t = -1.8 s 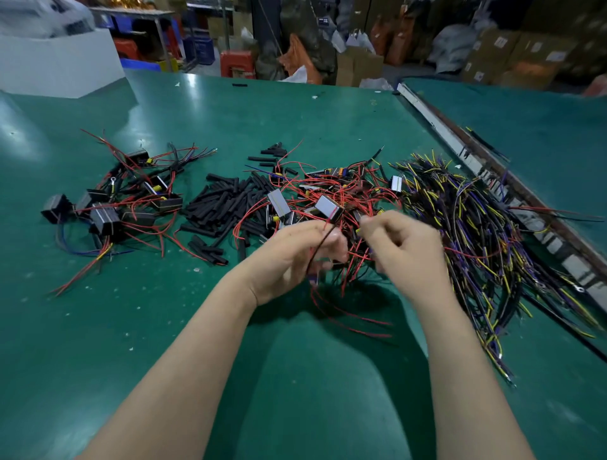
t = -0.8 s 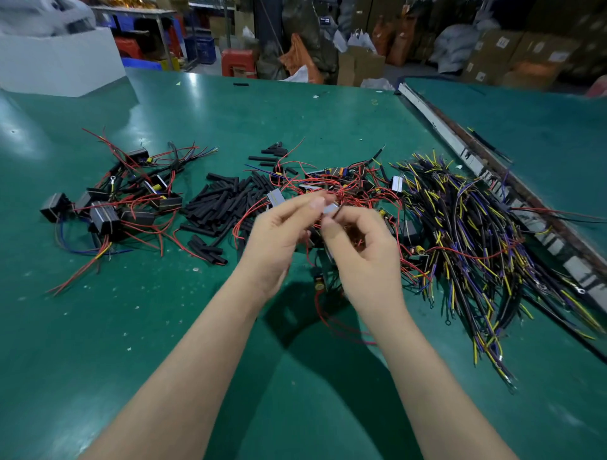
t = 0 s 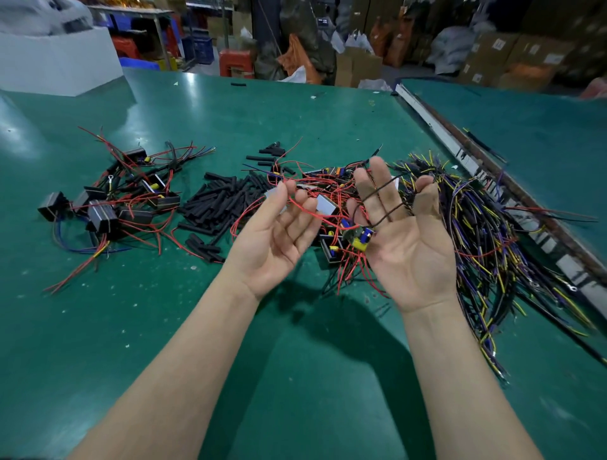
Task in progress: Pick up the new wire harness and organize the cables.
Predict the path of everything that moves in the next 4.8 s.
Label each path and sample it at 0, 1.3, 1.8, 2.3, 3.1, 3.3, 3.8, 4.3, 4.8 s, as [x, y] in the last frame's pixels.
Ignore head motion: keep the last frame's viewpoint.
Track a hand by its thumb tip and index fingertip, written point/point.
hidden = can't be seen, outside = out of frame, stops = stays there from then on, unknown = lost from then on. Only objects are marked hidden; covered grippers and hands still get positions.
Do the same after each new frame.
small circuit board harness with red and black wires: [357, 237] [199, 309] [199, 309] [200, 308] [202, 307] [203, 307] [202, 310] [208, 295] [208, 294]
black heat shrink tube: hidden hidden hidden [278, 195] [270, 198] [265, 202] [242, 221] [251, 219] [245, 222]
left hand: [287, 185]/[299, 186] [207, 217]/[219, 223] [229, 226]/[234, 237] [230, 225]/[240, 228] [236, 229]/[244, 231] [237, 229]/[243, 231] [236, 233]/[226, 215] [236, 255]/[223, 229] [237, 247]/[236, 225]
right hand: [423, 186]/[415, 180] [269, 201]/[266, 191] [244, 241]/[249, 219] [280, 208]/[289, 165] [268, 194]/[281, 183] [263, 197]/[278, 188] [240, 223]/[245, 206] [255, 213]/[262, 196] [240, 224]/[251, 206]

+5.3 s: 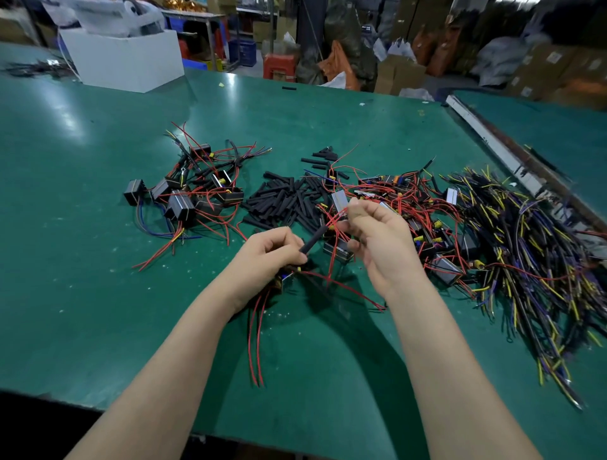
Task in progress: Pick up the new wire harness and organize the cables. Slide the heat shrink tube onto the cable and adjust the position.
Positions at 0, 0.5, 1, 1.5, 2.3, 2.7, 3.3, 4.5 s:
small circuit board harness with red and black wires: [281, 279] [263, 297] [242, 279] [258, 287] [263, 293] [272, 301] stops
black heat shrink tube: [314, 239] [278, 271] hidden hidden hidden hidden hidden hidden
black heat shrink tube: hidden hidden [302, 246] [329, 207] [372, 232] [333, 244] [319, 244] hidden
left hand: [305, 259]/[293, 263] [303, 233]/[310, 236] [246, 210]/[251, 209] [274, 208]/[294, 230] [267, 210]/[285, 239] [320, 236]/[325, 237] [309, 232]/[313, 239] [287, 225]/[290, 208]
right hand: [346, 205]/[346, 205] [317, 215]/[316, 223] [294, 251]/[311, 255] [334, 216]/[328, 227] [351, 227]/[348, 220] [320, 234]/[308, 257] [324, 240]/[305, 238] [354, 230]/[342, 238]

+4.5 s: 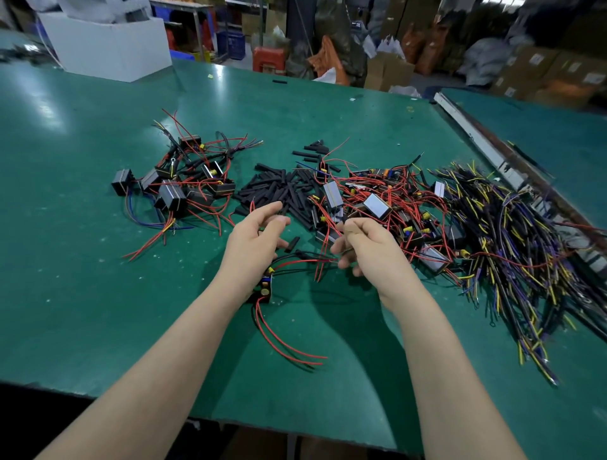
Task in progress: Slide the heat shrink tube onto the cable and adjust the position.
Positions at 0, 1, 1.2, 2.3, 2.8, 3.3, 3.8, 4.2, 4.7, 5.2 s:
small circuit board harness with red and black wires: [265, 286] [267, 284] [266, 284] [265, 283] [271, 284] [282, 302] [290, 313] [303, 300] [301, 300] [334, 302]
black heat shrink tube: hidden [340, 240] [343, 243] [341, 242] [329, 223] [341, 237] [346, 245] [334, 230] [328, 228] [345, 229]
left hand: [279, 215]/[282, 199] [267, 213]/[255, 194] [265, 213]/[253, 194] [263, 218]/[253, 194] [268, 222]/[259, 196] [309, 228]/[317, 252] [328, 266]/[326, 266] [320, 247]/[319, 252] [320, 250]/[294, 241] [324, 273]/[304, 260]
right hand: [346, 220]/[335, 228] [352, 222]/[364, 223] [356, 225]/[367, 231] [355, 237]/[355, 240] [351, 213]/[355, 218] [352, 220]/[359, 217] [358, 221]/[371, 214] [352, 216]/[351, 207] [331, 220]/[333, 214] [346, 221]/[342, 213]

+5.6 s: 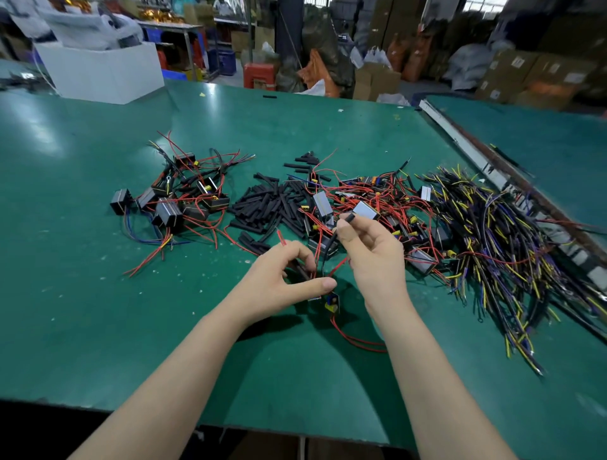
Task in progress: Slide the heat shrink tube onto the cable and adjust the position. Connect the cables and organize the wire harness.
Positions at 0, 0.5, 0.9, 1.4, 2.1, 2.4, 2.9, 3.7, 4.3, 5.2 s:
small circuit board harness with red and black wires: [329, 302] [325, 292] [321, 287] [323, 290] [315, 307] [311, 288] [337, 316] [333, 318] [334, 323] [333, 325]
black heat shrink tube: [296, 265] [291, 253] [286, 251] [289, 250] [315, 249] [330, 238] [336, 254] [346, 278] [342, 272] [336, 287]
black heat shrink tube: [339, 231] [340, 233] [326, 246] [321, 245] [329, 263] [333, 246] [341, 259] [352, 276] [350, 283] [344, 285]
left hand: [333, 283]/[313, 271] [323, 272]/[318, 274] [323, 270]/[313, 270] [321, 262]/[313, 270] [326, 276]/[322, 291] [326, 261]/[340, 255] [367, 247]/[375, 246] [358, 244]/[369, 247] [343, 234]/[370, 252] [344, 236]/[366, 244]
right hand: [341, 222]/[341, 216] [344, 221]/[342, 217] [328, 234]/[324, 232] [317, 242]/[323, 231] [329, 228]/[334, 232] [347, 218]/[349, 224] [369, 238]/[372, 236] [523, 253]/[522, 241] [445, 220]/[438, 212] [407, 224]/[408, 221]

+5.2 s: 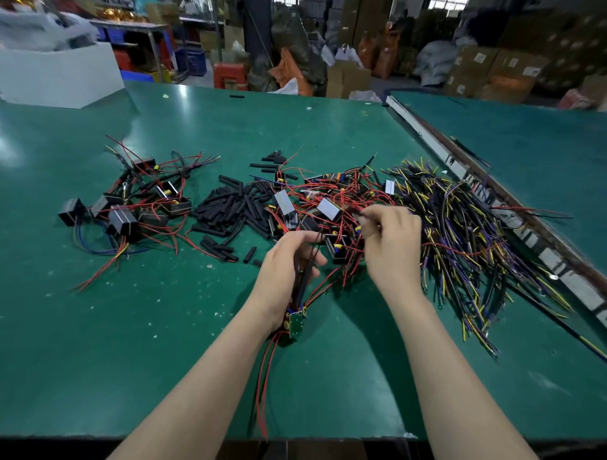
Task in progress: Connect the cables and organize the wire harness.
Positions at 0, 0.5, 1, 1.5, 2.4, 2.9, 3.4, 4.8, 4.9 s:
small circuit board harness with red and black wires: [295, 323] [294, 337] [296, 335] stops
black heat shrink tube: [297, 285] hidden hidden hidden [311, 289] [307, 292] [306, 290] [306, 280] [307, 290]
black heat shrink tube: [304, 282] [311, 307] [320, 295] [321, 292] [319, 286] [314, 282] [312, 281] [322, 293] [323, 292]
black sleeved cable with yellow and purple wires: hidden [481, 205] [481, 212] [406, 201] [367, 205] [359, 209] [365, 213] [385, 210] [383, 210]
left hand: [303, 233]/[325, 240] [338, 256]/[352, 266] [331, 249]/[347, 262] [328, 246]/[343, 252] [326, 245]/[329, 252] [322, 244]/[325, 254] [320, 242]/[324, 254] [313, 234]/[330, 251] [322, 243]/[331, 254]
right hand: [365, 217]/[367, 214] [486, 202]/[489, 207] [480, 211]/[483, 216] [409, 198]/[418, 200] [332, 233]/[337, 226] [338, 249]/[329, 239] [324, 240]/[324, 248] [339, 222]/[337, 230] [338, 225]/[337, 232]

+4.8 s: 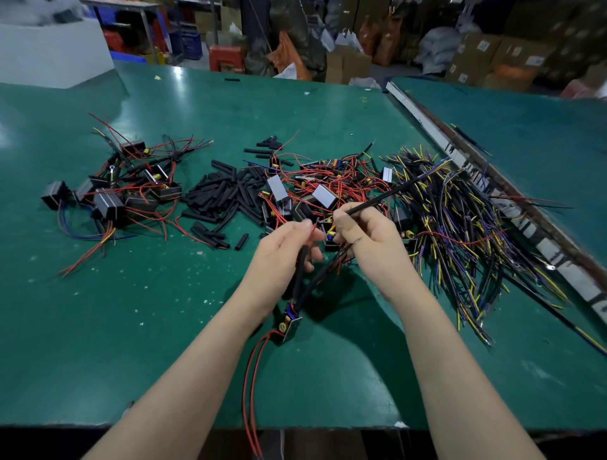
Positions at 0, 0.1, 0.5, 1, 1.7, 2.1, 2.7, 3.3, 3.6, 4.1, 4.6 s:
small circuit board harness with red and black wires: [288, 322] [289, 322] [283, 320] [283, 319] [280, 319] [272, 327] [254, 327] [264, 325] [258, 328] [260, 320] [261, 323]
black heat shrink tube: [300, 268] [300, 278] [298, 282] [295, 274] [291, 271] hidden hidden hidden hidden hidden hidden
black heat shrink tube: [316, 282] [317, 281] [315, 278] [313, 279] [310, 280] [293, 285] [289, 292] [292, 285] [287, 293] [291, 279] [291, 279]
black sleeved cable with yellow and purple wires: [381, 197] [380, 198] [376, 198] [375, 202] [371, 205] [367, 201] [361, 204] [346, 203] [352, 209] [347, 199] [343, 201]
left hand: [307, 222]/[324, 239] [316, 230]/[325, 242] [321, 235]/[321, 234] [309, 222]/[320, 225] [307, 222]/[313, 224] [307, 231]/[312, 236] [321, 243]/[324, 250] [302, 232]/[301, 242] [308, 247]/[307, 253] [307, 230]/[310, 238] [303, 231]/[304, 241]
right hand: [334, 210]/[332, 218] [334, 212]/[332, 219] [329, 216]/[327, 220] [327, 212]/[325, 216] [339, 200]/[327, 226] [322, 226]/[319, 232] [319, 231]/[317, 232] [307, 238]/[308, 244] [324, 235]/[317, 232] [312, 229]/[309, 238] [306, 235]/[310, 245]

